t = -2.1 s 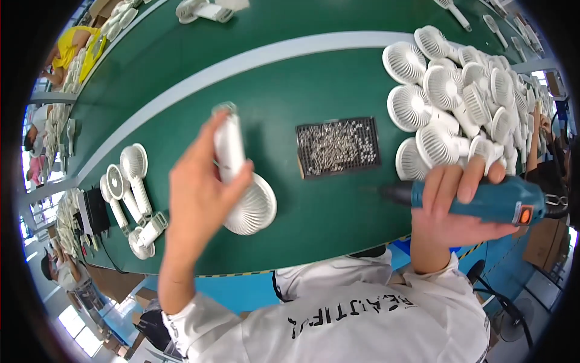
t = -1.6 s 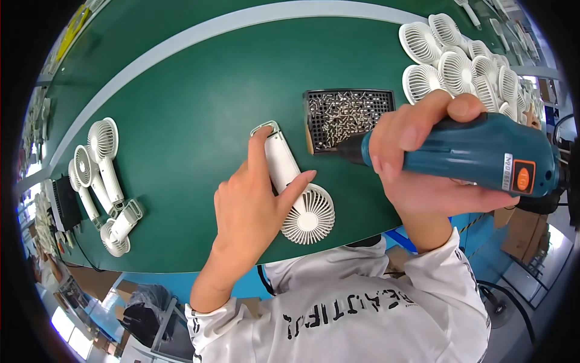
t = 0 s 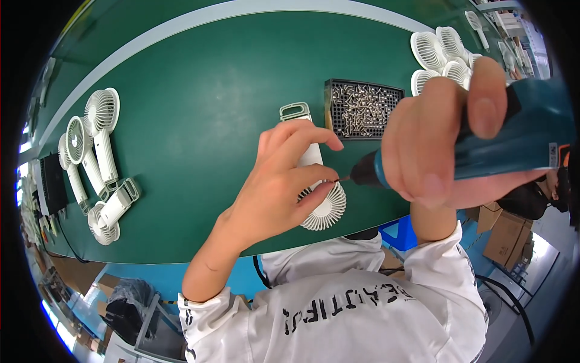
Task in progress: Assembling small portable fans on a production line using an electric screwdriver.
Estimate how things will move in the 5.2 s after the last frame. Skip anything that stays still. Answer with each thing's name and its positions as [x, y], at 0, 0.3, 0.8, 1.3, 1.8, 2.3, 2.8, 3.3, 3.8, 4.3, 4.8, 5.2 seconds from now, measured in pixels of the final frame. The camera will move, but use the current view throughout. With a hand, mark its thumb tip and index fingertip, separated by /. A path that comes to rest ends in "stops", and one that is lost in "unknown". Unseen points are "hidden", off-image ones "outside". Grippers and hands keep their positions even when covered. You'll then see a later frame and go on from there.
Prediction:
teal electric screwdriver: [480, 141] [473, 169] [453, 97] [475, 119] [469, 118] [481, 145] [479, 137] [481, 119] [418, 52] [397, 78] [491, 167] [477, 177]
white handheld fan: [312, 172] [309, 174] [307, 170] [308, 168] [311, 167] [311, 169] [311, 169] [308, 169] [305, 176] [300, 178] [251, 85] outside
left hand: [325, 184]/[329, 178] [319, 147]/[317, 127] [317, 138]/[310, 116] [315, 139]/[305, 118] [316, 138]/[304, 120] [331, 156]/[325, 149] [336, 168]/[322, 165] [322, 162]/[310, 151] [303, 140]/[288, 119] [302, 139]/[282, 121] [269, 66]/[267, 35] outside
right hand: [561, 188]/[495, 121] [537, 256]/[518, 91] [528, 199]/[441, 8] [529, 195]/[498, 62] [525, 189]/[501, 73] [542, 203]/[526, 101] [546, 178]/[514, 87] [548, 177]/[496, 49] [522, 145]/[307, 2] [509, 184]/[312, 25] [520, 191]/[504, 138] [507, 195]/[487, 154]

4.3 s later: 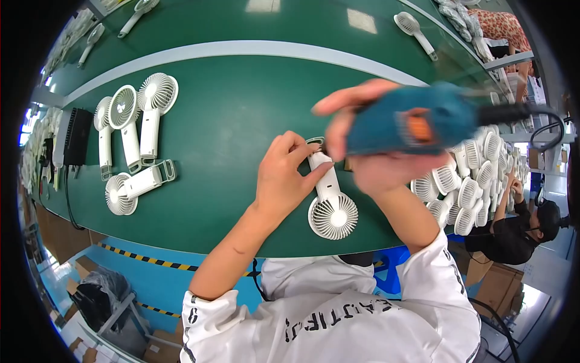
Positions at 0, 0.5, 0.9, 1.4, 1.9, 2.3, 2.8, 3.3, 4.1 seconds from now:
teal electric screwdriver: [403, 123] [472, 198] [462, 210] [458, 210] [462, 185] [452, 172] [453, 170] [448, 166] [446, 164]
white handheld fan: [327, 189] [307, 114] [330, 4] stops
white handheld fan: [152, 114] [152, 114] [152, 114] [183, 91] [264, 144] [322, 204] [329, 200] [325, 199] [322, 200]
left hand: [326, 166]/[312, 149] [310, 104]/[313, 79] [276, 35]/[292, 13] [178, 120]/[189, 91] [283, 129]/[281, 89] [325, 186]/[298, 149] [337, 194]/[339, 184] [330, 195]/[334, 187] [326, 194]/[331, 185]
right hand: [468, 181]/[364, 87] [498, 216]/[482, 174] [488, 224]/[470, 190] [486, 227]/[464, 185] [487, 234]/[480, 162] [487, 218]/[464, 144] [505, 194]/[478, 132] [503, 192]/[470, 126] [503, 197]/[465, 134]

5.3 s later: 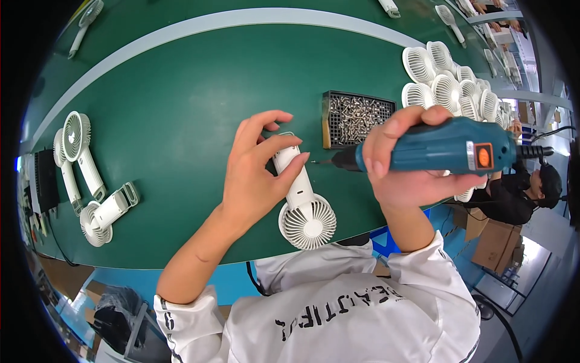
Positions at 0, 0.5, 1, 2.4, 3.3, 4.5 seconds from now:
teal electric screwdriver: [430, 148] [430, 147] [456, 161] [475, 179] [464, 165] [356, 132]
white handheld fan: [300, 192] [304, 191] [304, 192] [306, 204] [301, 204] [300, 200]
left hand: [299, 160]/[296, 145] [306, 176]/[304, 160] [313, 183]/[312, 174] [300, 181]/[301, 175] [296, 185]/[296, 178] [292, 162]/[281, 146]
right hand: [486, 194]/[438, 110] [486, 203]/[440, 115] [516, 199]/[489, 118] [526, 221]/[508, 140] [521, 202]/[497, 121] [471, 196]/[272, 99]

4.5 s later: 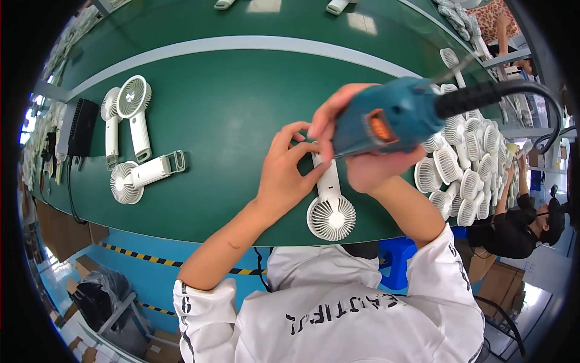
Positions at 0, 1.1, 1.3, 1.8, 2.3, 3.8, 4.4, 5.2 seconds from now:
teal electric screwdriver: [381, 118] [466, 220] [475, 202] [478, 170] [467, 150] [446, 136] [441, 121] [439, 119]
white handheld fan: [329, 191] [326, 0] [326, 0] [326, 0] hidden hidden hidden hidden
white handheld fan: [225, 4] [225, 4] outside [250, 131] [313, 196] [338, 181] [338, 181] [333, 185]
left hand: [321, 167]/[316, 152] [331, 17]/[353, 19] [350, 12]/[360, 11] [300, 78]/[275, 40] [326, 168]/[317, 129] [345, 156]/[345, 135] [345, 156]/[345, 136] [333, 157]/[335, 133]
right hand: [446, 148]/[330, 100] [483, 230]/[462, 204] [498, 218]/[478, 191] [499, 214]/[496, 150] [496, 192]/[480, 126] [480, 201]/[449, 98] [486, 174]/[428, 75] [484, 164]/[437, 84]

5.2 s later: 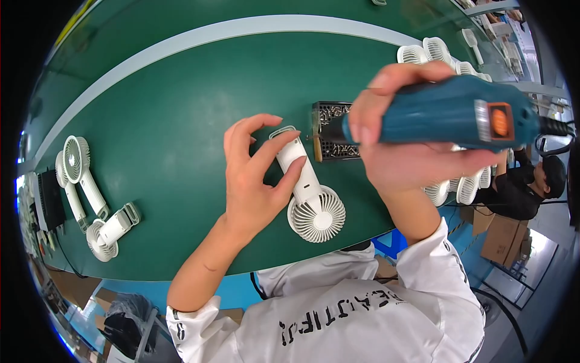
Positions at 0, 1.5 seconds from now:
right hand: [500, 181]/[437, 59] [505, 191]/[403, 30]

